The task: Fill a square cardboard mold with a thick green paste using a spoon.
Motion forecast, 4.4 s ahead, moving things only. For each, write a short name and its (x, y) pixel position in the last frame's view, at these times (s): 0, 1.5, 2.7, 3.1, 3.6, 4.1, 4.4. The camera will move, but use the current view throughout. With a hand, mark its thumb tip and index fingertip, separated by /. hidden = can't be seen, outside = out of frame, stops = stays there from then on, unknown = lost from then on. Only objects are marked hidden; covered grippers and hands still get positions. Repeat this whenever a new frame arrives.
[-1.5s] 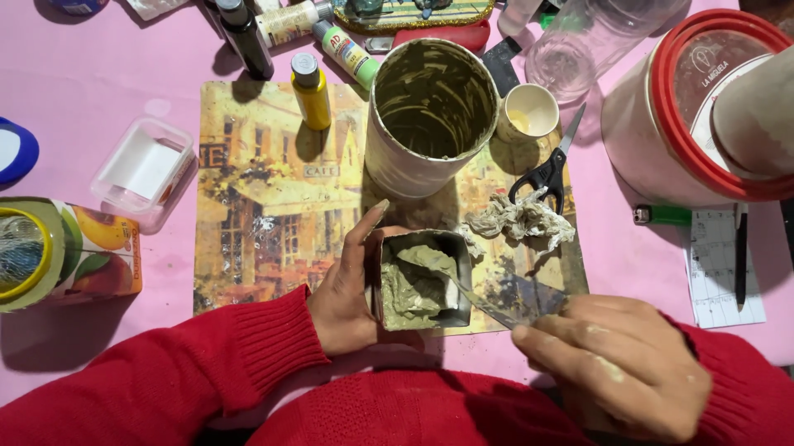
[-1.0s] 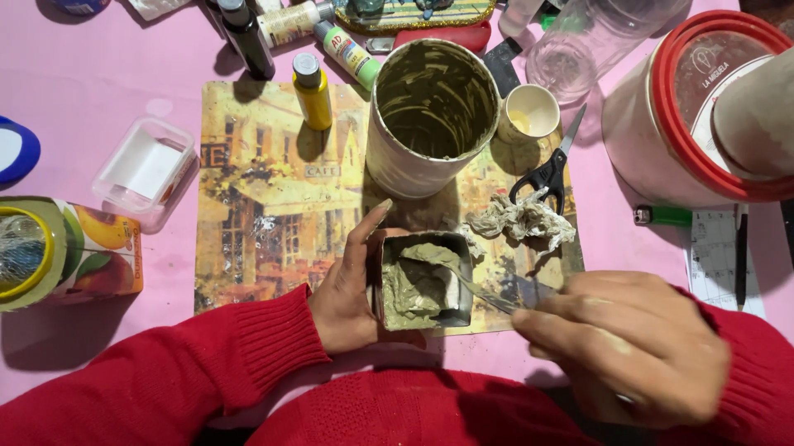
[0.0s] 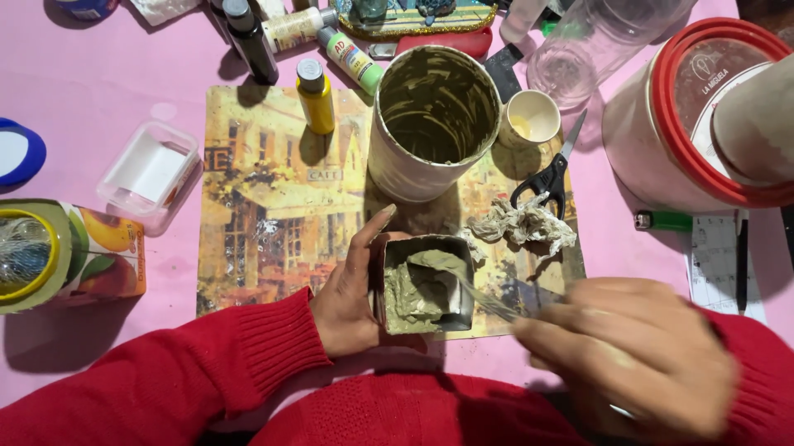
metal spoon: (501, 308) (518, 336) (531, 328) (534, 329) (503, 304) (503, 307) (498, 290)
left hand: (426, 341)/(383, 208) (423, 343)/(386, 211) (431, 329)/(402, 205) (418, 294)/(403, 197) (388, 251)/(408, 205) (384, 247)/(406, 201) (399, 277)/(406, 206)
right hand: (531, 366)/(527, 322) (534, 374)/(548, 339) (567, 381)/(575, 346) (572, 380)/(574, 341) (537, 343)/(536, 311) (511, 348)/(519, 309) (522, 325)/(518, 293)

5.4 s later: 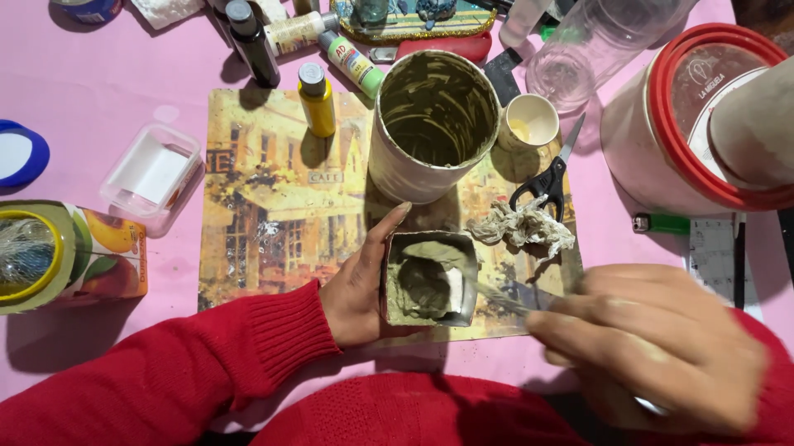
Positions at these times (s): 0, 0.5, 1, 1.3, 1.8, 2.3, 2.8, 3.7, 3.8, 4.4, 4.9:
square cardboard mold: (429, 279) (431, 277) (426, 285) (426, 282) (431, 280) (431, 283) (428, 287) (439, 302) (442, 313) (435, 303) (435, 304)
metal spoon: (514, 306) (480, 299) (567, 327) (575, 322) (563, 329) (554, 325) (561, 324) (581, 336) (587, 349) (505, 334) (513, 339)
left hand: (419, 306)/(401, 202) (414, 298)/(408, 211) (413, 331)/(422, 196) (410, 331)/(418, 193) (419, 319)/(419, 200) (417, 328)/(421, 209) (407, 339)/(425, 209) (423, 339)/(400, 216) (418, 346)/(408, 223) (429, 331)/(414, 225) (427, 333)/(416, 227)
right hand: (548, 338)/(532, 300) (507, 330)/(507, 305) (621, 370)/(625, 338) (638, 370)/(634, 336) (613, 374)/(611, 342) (594, 361)/(591, 333) (603, 368)/(595, 332) (640, 387)/(637, 355) (640, 395)/(639, 367) (512, 375)/(528, 337) (534, 376)/(545, 341)

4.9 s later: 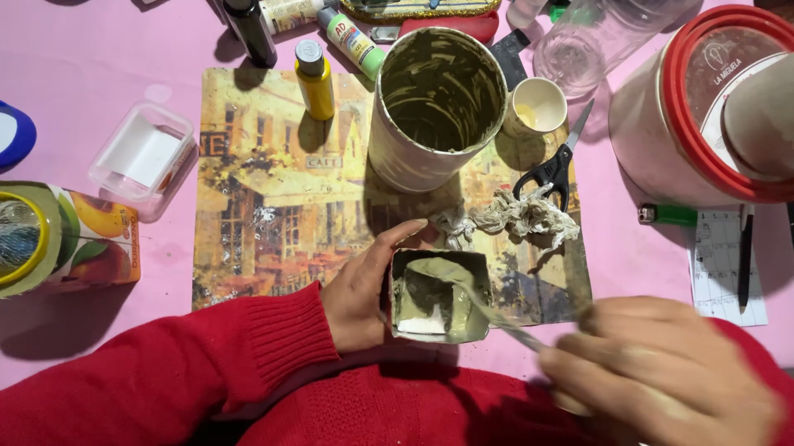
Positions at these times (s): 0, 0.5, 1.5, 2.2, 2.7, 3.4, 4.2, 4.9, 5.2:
metal spoon: (521, 336) (578, 366) (540, 312) (555, 310) (609, 330) (548, 311) (566, 291) (520, 296) (523, 296)
left hand: (430, 325)/(421, 217) (422, 322)/(440, 218) (406, 346)/(429, 213) (414, 340)/(432, 217) (423, 331)/(430, 214) (416, 318)/(416, 211) (411, 311)/(417, 211) (421, 321)/(416, 214) (423, 327)/(417, 215)
right hand: (542, 373)/(555, 338) (639, 416)/(634, 398) (587, 355)/(560, 324) (615, 351)/(593, 315) (688, 364)/(675, 340) (620, 351)/(594, 318) (633, 322)/(609, 291) (554, 345)/(541, 304) (562, 344)/(548, 301)

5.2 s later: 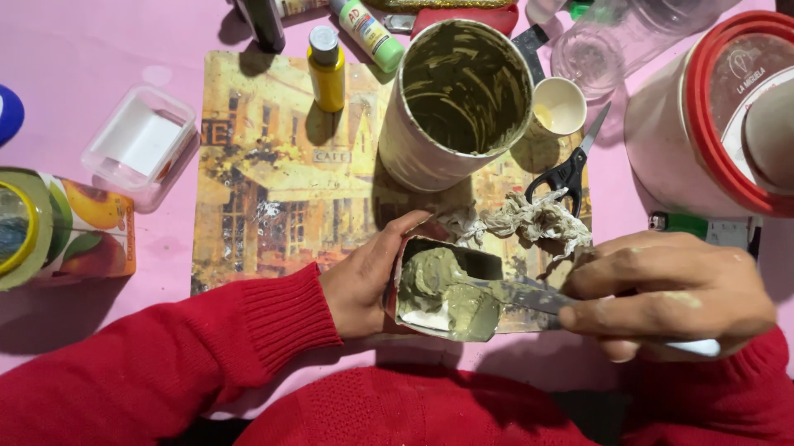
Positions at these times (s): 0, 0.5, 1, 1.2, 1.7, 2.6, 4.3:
square cardboard mold: (445, 287) (450, 292) (452, 294) (453, 295) (453, 297) (453, 304) (443, 288)
metal spoon: (546, 301) (571, 287) (544, 303) (546, 304) (540, 298) (596, 334) hidden
left hand: (429, 323)/(430, 210) (422, 316)/(421, 209) (425, 317)/(422, 212) (425, 316)/(423, 214) (428, 318)/(423, 214) (416, 315)/(424, 223) (375, 337)/(481, 215)
right hand: (585, 352)/(571, 308) (670, 307)/(607, 287) (642, 315)/(579, 300) (633, 322)/(582, 302) (642, 323)/(573, 297) (655, 356)/(659, 339) unknown

